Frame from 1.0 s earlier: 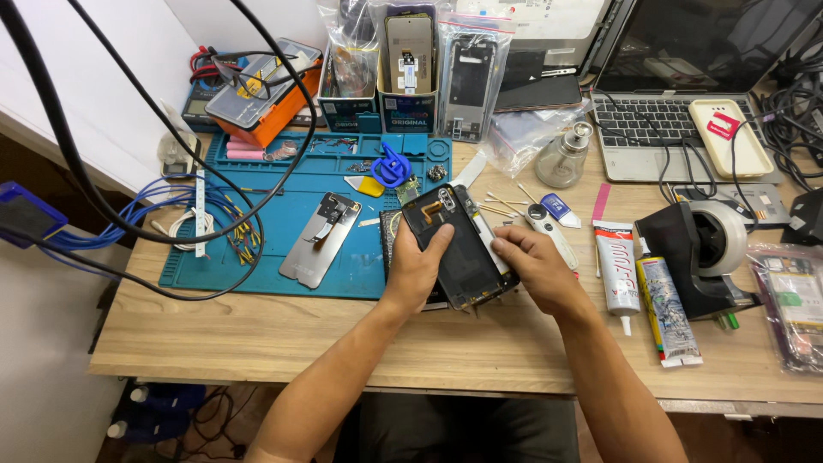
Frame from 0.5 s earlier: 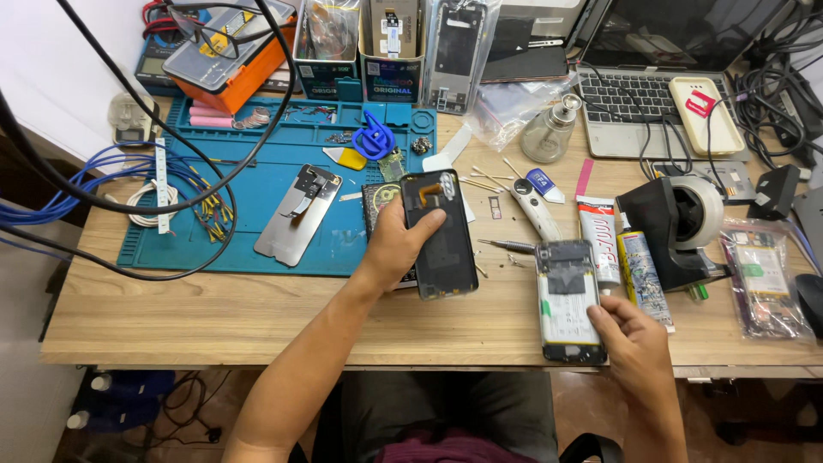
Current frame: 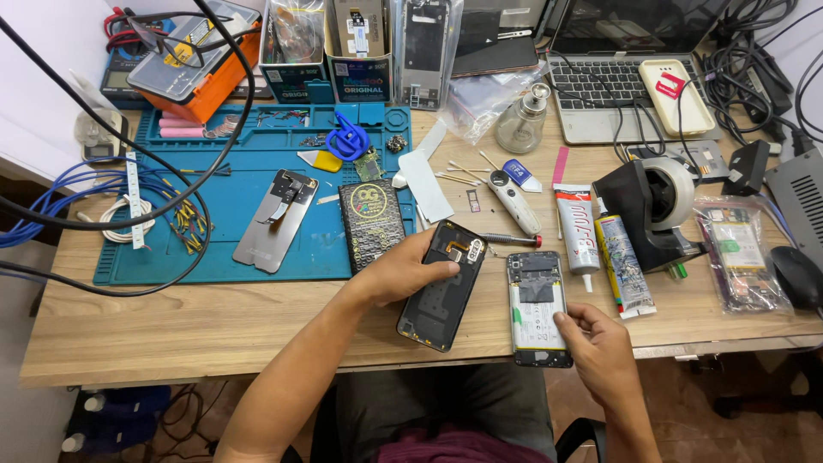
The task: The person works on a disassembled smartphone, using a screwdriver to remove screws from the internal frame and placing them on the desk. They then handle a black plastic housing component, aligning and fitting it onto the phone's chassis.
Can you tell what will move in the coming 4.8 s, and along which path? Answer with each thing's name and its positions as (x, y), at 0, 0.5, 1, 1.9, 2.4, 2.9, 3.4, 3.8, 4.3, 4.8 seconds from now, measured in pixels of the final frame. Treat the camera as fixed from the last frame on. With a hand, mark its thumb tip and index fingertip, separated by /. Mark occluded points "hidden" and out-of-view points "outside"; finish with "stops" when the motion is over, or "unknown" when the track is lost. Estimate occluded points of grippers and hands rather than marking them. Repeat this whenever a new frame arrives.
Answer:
black plastic phone housing: (442, 286) (428, 267) (435, 269) (496, 291) (497, 285) (530, 289) (523, 284) stops
phone chassis with white battery: (539, 309) (501, 282) (495, 290) stops
left hand: (456, 268)/(460, 251) (435, 244)/(440, 228) (439, 248)/(444, 231) (491, 273)/(491, 234) (507, 255)/(494, 222) (532, 239)/(520, 230) (523, 237)/(523, 240) (519, 232)/(515, 239) (516, 241)/(516, 248) (522, 240)/(517, 243)
right hand: (558, 316)/(551, 311) (522, 287)/(526, 280) (523, 292)/(528, 280) (515, 270)/(521, 239) (504, 375)/(526, 321) (533, 331)/(543, 330) (523, 325)/(539, 320) (523, 320)/(540, 317) (530, 323)/(520, 311) (520, 327)/(530, 316)

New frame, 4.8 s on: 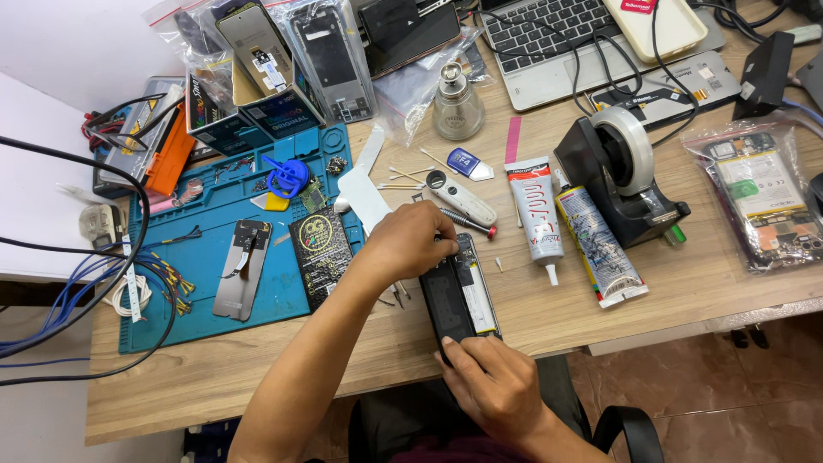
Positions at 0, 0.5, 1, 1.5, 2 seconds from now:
right hand: (441, 353)/(445, 342) (445, 356)/(463, 332) (450, 344)/(470, 321) (475, 315)/(485, 303) (482, 279)/(467, 266)

